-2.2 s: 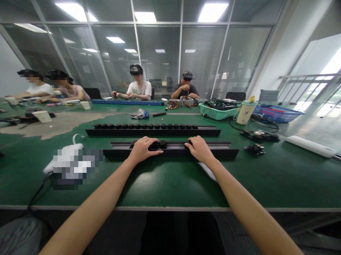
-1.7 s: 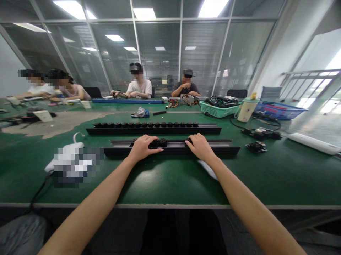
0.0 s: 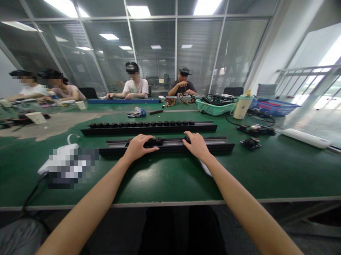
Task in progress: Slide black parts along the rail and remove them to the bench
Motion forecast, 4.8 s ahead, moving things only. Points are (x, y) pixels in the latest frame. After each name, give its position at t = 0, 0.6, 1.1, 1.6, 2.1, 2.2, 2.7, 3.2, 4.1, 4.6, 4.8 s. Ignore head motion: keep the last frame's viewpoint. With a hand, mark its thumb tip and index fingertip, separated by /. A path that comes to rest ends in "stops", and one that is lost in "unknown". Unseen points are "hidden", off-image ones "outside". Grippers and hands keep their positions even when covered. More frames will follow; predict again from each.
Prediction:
small black plastic part: (188, 139) (188, 139) (190, 138) (191, 138) (192, 138) (192, 138) (193, 138) stops
right hand: (184, 140)/(185, 135) (186, 139)/(187, 138) (187, 139)/(188, 138) (188, 139)/(189, 138) (189, 139)/(190, 138) (189, 139)/(190, 138) (189, 139)/(191, 138) (190, 139)/(192, 138) stops

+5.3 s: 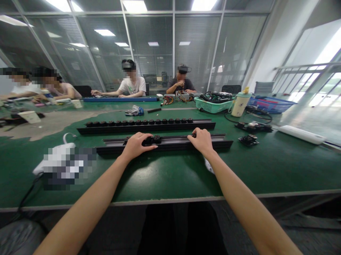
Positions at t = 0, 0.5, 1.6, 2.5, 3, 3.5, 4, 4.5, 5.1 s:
small black plastic part: (194, 135) (194, 135) (195, 134) (196, 135) (197, 135) (198, 134) (199, 134) (200, 134) (202, 134)
right hand: (190, 136)/(193, 136) (191, 135)/(193, 135) (193, 135)/(195, 135) (194, 135)/(195, 135) (194, 135)/(196, 134) (196, 135)/(197, 134) (197, 135)/(198, 134) (198, 135)/(199, 134) (200, 134)/(201, 134)

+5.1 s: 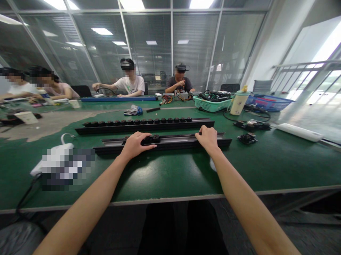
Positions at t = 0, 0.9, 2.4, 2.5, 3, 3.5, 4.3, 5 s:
small black plastic part: (201, 132) (203, 133) (204, 132) (205, 133) (205, 134) (210, 133) stops
right hand: (199, 133)/(200, 133) (201, 133)/(202, 132) (200, 135)/(202, 133) (200, 135)/(202, 134) (201, 134)/(202, 135) (206, 133)/(206, 134) (207, 134)/(206, 134) (209, 134)/(208, 134)

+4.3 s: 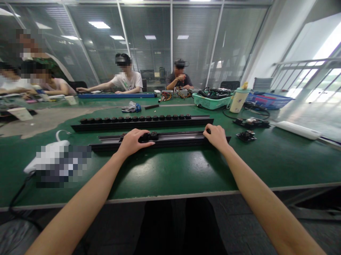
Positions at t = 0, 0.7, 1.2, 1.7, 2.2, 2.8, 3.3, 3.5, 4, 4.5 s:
small black plastic part: (209, 131) (211, 131) (212, 130) (214, 130) (216, 130) (217, 130) (219, 129) (219, 129) stops
right hand: (205, 131)/(205, 132) (207, 131)/(207, 132) (209, 131)/(209, 131) (210, 131)/(210, 131) (211, 131)/(211, 131) (213, 131)/(213, 131) (215, 131)/(215, 131) (215, 131)/(215, 131) (217, 131)/(217, 131) (218, 131)/(218, 131)

